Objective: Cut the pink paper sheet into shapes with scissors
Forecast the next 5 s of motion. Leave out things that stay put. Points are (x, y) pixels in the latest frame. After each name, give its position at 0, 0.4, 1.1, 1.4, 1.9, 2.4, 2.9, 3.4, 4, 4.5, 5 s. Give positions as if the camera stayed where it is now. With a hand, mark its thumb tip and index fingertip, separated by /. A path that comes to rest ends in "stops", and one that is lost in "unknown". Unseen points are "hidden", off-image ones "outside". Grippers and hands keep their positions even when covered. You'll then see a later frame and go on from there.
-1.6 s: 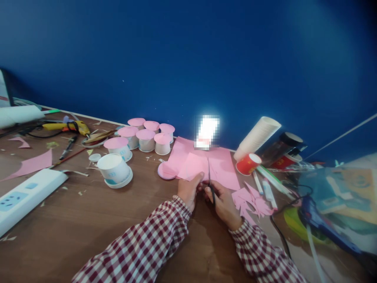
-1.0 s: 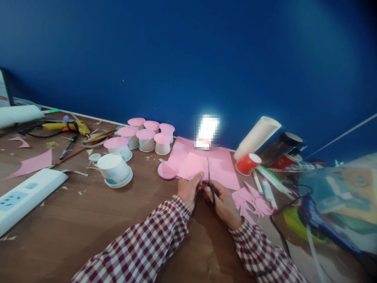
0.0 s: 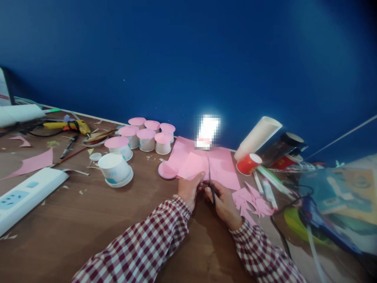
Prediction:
left hand: (206, 172)/(200, 177) (206, 172)/(201, 177) (206, 172)/(200, 176) (206, 172)/(199, 177) (200, 167)/(197, 173) (205, 172)/(198, 177) stops

